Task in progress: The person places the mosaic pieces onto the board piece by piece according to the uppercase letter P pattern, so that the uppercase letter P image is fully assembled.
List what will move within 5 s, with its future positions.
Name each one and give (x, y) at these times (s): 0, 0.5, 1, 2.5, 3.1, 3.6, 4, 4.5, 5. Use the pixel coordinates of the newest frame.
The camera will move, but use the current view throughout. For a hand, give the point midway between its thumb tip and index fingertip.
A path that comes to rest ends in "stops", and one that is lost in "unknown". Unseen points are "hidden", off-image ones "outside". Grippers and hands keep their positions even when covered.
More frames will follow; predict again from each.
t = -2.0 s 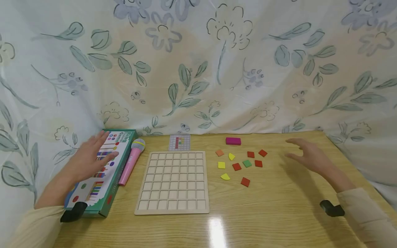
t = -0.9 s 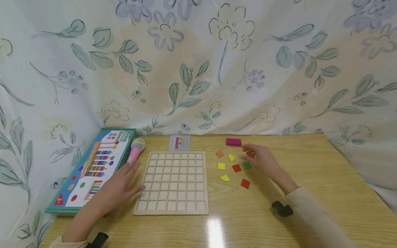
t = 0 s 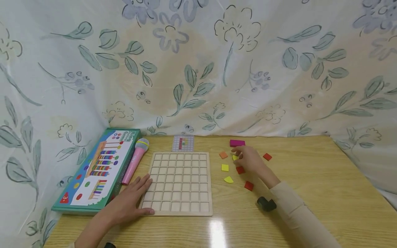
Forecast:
yellow quarter-circle tile: (235, 158) (234, 154) (218, 150) (187, 164) stops
orange square tile: (223, 155) (223, 155) (223, 155) (223, 155) (223, 155) (223, 155) (223, 155) (220, 155) (201, 156)
right hand: (234, 158) (234, 153) (219, 149) (183, 159) (195, 152) (222, 154) (223, 155) (218, 153) (197, 154)

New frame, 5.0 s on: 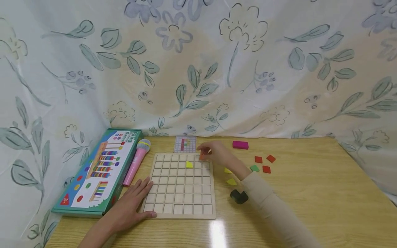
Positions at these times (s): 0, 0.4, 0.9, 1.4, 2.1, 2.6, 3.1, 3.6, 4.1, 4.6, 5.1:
orange square tile: (203, 158) (186, 161) (182, 164) stops
red square tile: (270, 158) (270, 158) (270, 158) (270, 158) (271, 158) (271, 158) (272, 158) (267, 159) (241, 155) (206, 160) (182, 161)
right hand: (199, 155) (182, 160) (179, 162) (184, 160) (244, 155) (271, 154) (272, 155) (265, 154) (240, 150) (203, 156) (179, 157)

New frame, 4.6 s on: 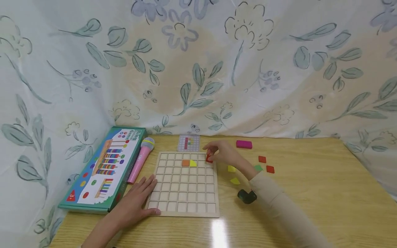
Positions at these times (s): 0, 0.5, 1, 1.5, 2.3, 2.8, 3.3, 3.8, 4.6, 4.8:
red square tile: (210, 158) (186, 159) (177, 162) stops
red square tile: (262, 159) (262, 159) (262, 159) (262, 159) (262, 159) (262, 159) (262, 158) (264, 157) (235, 156) (225, 157)
right hand: (207, 155) (183, 156) (173, 160) (175, 160) (220, 150) (255, 152) (261, 157) (263, 156) (233, 153) (224, 154)

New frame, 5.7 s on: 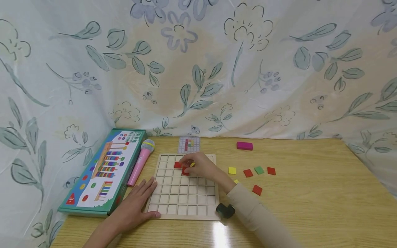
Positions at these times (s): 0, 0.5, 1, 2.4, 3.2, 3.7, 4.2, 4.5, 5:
red square tile: (185, 172) (177, 172) stops
red square tile: (271, 171) (271, 171) (271, 171) (272, 169) (254, 163) (230, 163) (208, 169) (192, 171) (176, 178)
right hand: (182, 168) (173, 169) (173, 170) (271, 169) (254, 160) (229, 162) (205, 168) (189, 169) (172, 176)

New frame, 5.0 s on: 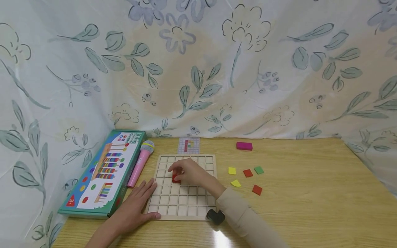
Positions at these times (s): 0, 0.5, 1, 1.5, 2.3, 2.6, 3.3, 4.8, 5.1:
red square tile: (247, 173) (247, 173) (247, 173) (247, 173) (248, 174) (246, 173) (213, 176) (175, 190) (175, 190)
right hand: (172, 176) (173, 178) (194, 168) (233, 165) (246, 172) (244, 170) (211, 173) (173, 188) (188, 179)

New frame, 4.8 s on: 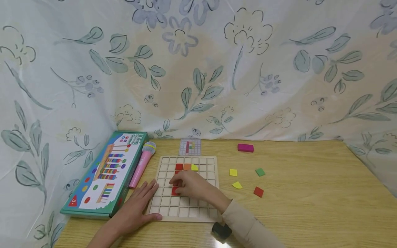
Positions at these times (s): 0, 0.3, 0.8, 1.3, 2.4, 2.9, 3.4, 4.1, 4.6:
red square tile: (258, 192) (258, 192) (259, 191) (260, 190) (217, 187) (191, 193) (175, 201) stops
right hand: (174, 189) (189, 181) (235, 181) (255, 189) (214, 185) (187, 190) (171, 197) (186, 187) (248, 168)

